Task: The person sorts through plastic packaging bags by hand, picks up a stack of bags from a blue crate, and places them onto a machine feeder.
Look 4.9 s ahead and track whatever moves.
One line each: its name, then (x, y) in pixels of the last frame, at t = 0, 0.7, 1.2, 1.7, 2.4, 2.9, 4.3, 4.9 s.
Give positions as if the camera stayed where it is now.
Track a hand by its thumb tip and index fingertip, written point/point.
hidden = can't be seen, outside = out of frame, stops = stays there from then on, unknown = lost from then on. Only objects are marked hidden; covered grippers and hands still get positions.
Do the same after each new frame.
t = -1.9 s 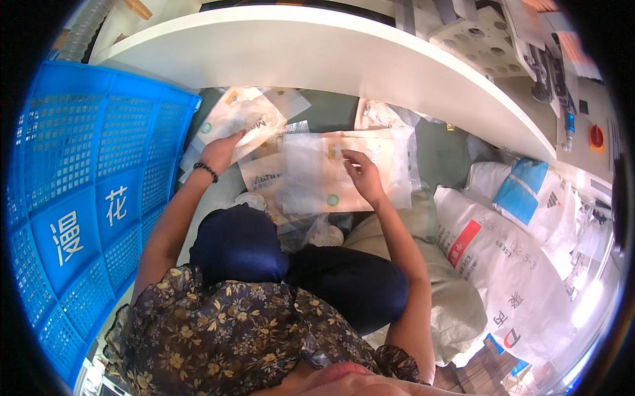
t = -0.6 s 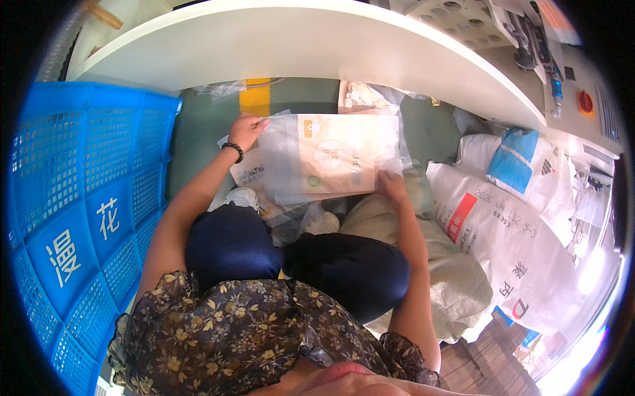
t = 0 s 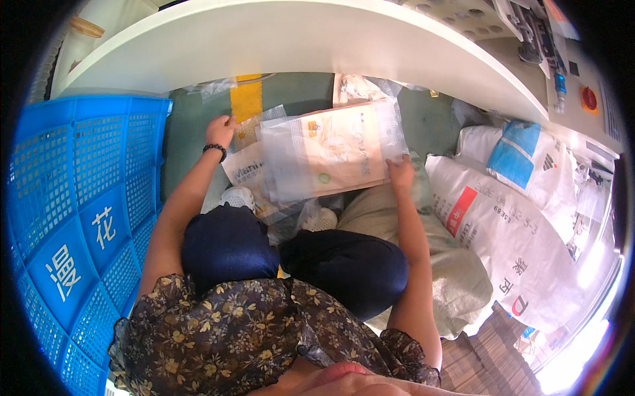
stack of printed plastic bags: (332, 158) (332, 158) (332, 158) (332, 158) (332, 158) (332, 158) (288, 159) (266, 159)
printed plastic bag: (248, 160) (242, 151) (259, 152) (329, 165) (336, 152) (333, 146) hidden hidden
left hand: (237, 121)/(231, 125) (225, 131)/(217, 127) (240, 127)/(280, 51) (267, 113)/(265, 121) (280, 135)/(276, 131) (280, 163)/(293, 151) (276, 160)/(280, 154) (252, 146)/(262, 138)
right hand: (389, 161)/(401, 154) (334, 178)/(330, 164) (319, 95)/(321, 81) (405, 140)/(396, 138) (391, 154)/(395, 159) (383, 147)/(396, 142) (369, 154)/(381, 148) (359, 165)/(373, 159)

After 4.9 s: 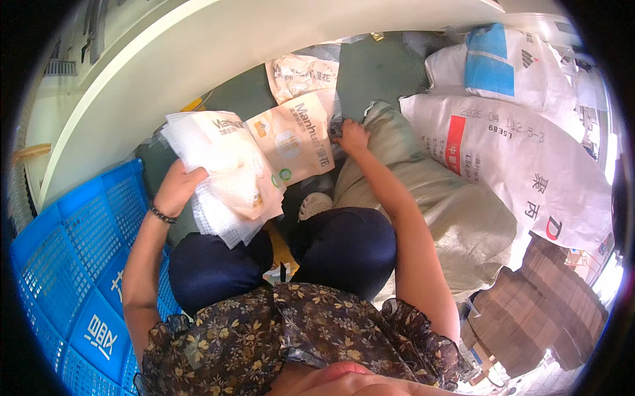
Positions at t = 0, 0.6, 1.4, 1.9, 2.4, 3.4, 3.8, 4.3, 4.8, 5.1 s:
stack of printed plastic bags: (226, 175) (269, 152) (244, 160) (236, 151) (250, 175) hidden hidden hidden hidden hidden
wrinkled printed plastic bag: (303, 76) (303, 76) (303, 92) (328, 127) (359, 164) (424, 269) (521, 260) hidden hidden hidden
left hand: (205, 171)/(213, 159) (267, 146)/(273, 142) (231, 155)/(229, 142) (228, 147)/(226, 136) (245, 194)/(235, 171) unknown
right hand: (335, 137)/(347, 126) (311, 144)/(313, 119) (325, 107)/(337, 106) (356, 135)/(366, 129) (376, 169)/(396, 137) (509, 248)/(530, 70) (529, 292)/(564, 216) unknown

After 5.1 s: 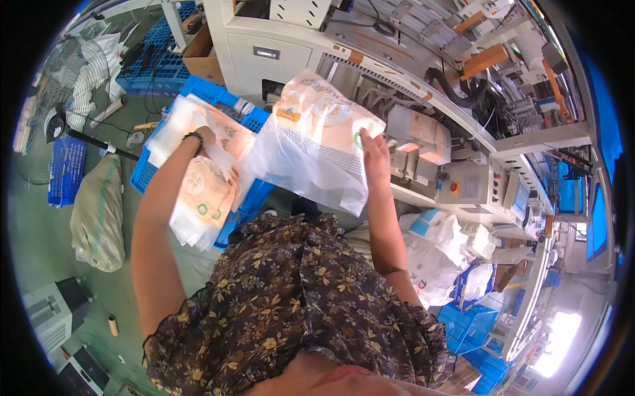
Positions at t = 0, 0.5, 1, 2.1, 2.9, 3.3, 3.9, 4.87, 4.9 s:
stack of printed plastic bags: (206, 193) (213, 185) (190, 104) stops
wrinkled printed plastic bag: (316, 137) (314, 115) (300, 117) (275, 126) (261, 151) (259, 145) (314, 193) (308, 282) (304, 293)
left hand: (199, 148)/(200, 147) (235, 115)/(227, 138) (258, 155)/(248, 139) (215, 182)/(216, 162) (196, 184)/(180, 156) (188, 175)/(172, 148) (311, 210)/(325, 196) (333, 254)/(336, 260) (341, 256)/(346, 261)
right hand: (360, 129)/(356, 118) (356, 118)/(353, 108) (309, 144)/(314, 132) (327, 171)/(319, 151) (353, 129)/(346, 132) (357, 129)/(347, 132) (312, 199)/(322, 188) (311, 281)/(313, 279) (306, 291)/(308, 291)

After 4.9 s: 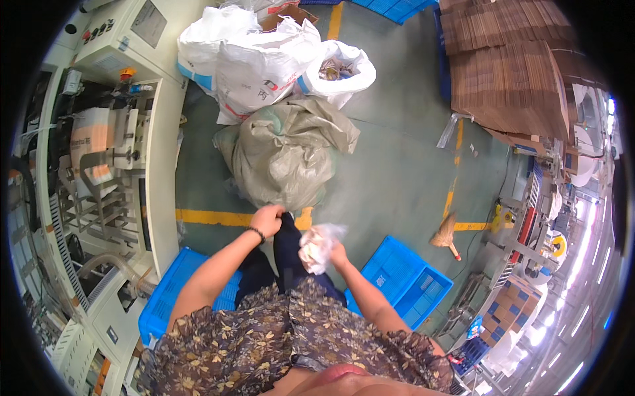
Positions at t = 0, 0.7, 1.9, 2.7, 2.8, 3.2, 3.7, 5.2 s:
wrinkled printed plastic bag: (319, 247) (340, 264) (311, 210) (302, 147) (291, 140) (218, 232) (255, 316) (289, 364)
gray-green woven sack: (284, 153) (283, 160) (280, 161) (176, 87) stops
left hand: (279, 222)/(285, 212) (234, 196)/(233, 197) (239, 187)/(240, 163) (254, 253)/(252, 251) (258, 269)/(259, 272) (239, 255)/(249, 259) (251, 314)/(245, 305) (283, 362)/(285, 360)
right hand: (317, 248)/(318, 240) (337, 260)/(339, 255) (318, 208)/(320, 208) (303, 147)/(294, 140) (286, 149)/(273, 142) (224, 228)/(197, 230) (249, 306)/(254, 309) outside/(273, 394)

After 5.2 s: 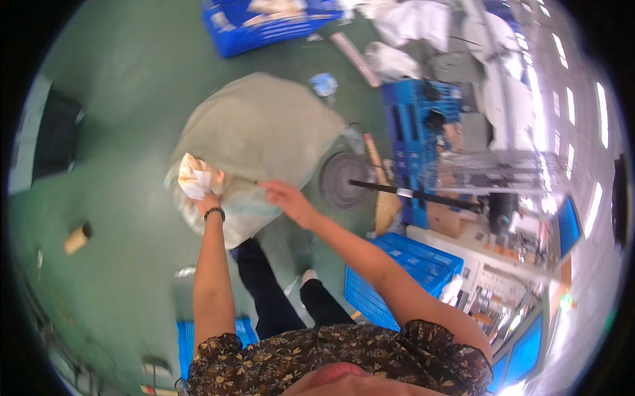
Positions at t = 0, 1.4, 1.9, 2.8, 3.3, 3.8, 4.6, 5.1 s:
stack of printed plastic bags: (451, 290) (451, 290) (451, 290) (434, 306) (439, 312) stops
left hand: (214, 190)/(207, 186) (338, 261)/(335, 257) (429, 313)/(429, 313) (413, 309)/(416, 309) (422, 319)/(421, 320) stops
right hand: (268, 195)/(260, 187) (370, 333)/(369, 328) (415, 339)/(412, 338) (409, 323)/(409, 322) (412, 325)/(412, 328) (409, 329)/(406, 330) (410, 329)/(410, 330) (405, 334)/(402, 335)

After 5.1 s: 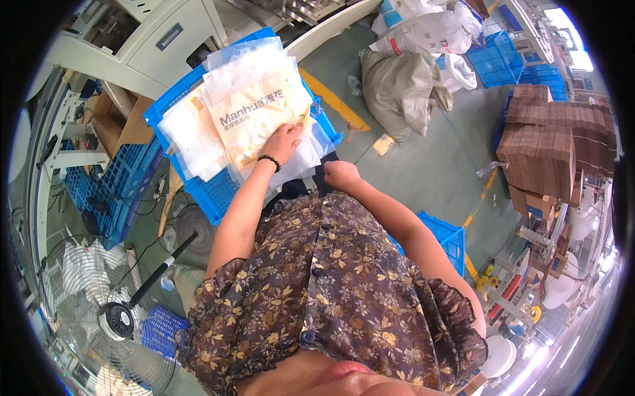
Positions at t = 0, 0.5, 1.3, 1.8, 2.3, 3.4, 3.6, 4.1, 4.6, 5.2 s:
left hand: (297, 140)/(301, 127) (307, 153)/(315, 140) (285, 136)/(287, 121) (237, 127)/(228, 116) (270, 83)/(266, 83) (261, 90)/(269, 95) (261, 95)/(265, 100) (251, 92)/(263, 91) (260, 92)/(266, 95) (254, 88)/(262, 92)
right hand: (325, 172)/(330, 171) (322, 150)/(329, 149) (323, 110)/(324, 109) (271, 74)/(268, 59) (276, 66)/(275, 63) (288, 77)/(284, 79) (271, 73)/(267, 67) (272, 69)/(268, 62) (273, 72)/(269, 66) (281, 75)/(271, 76)

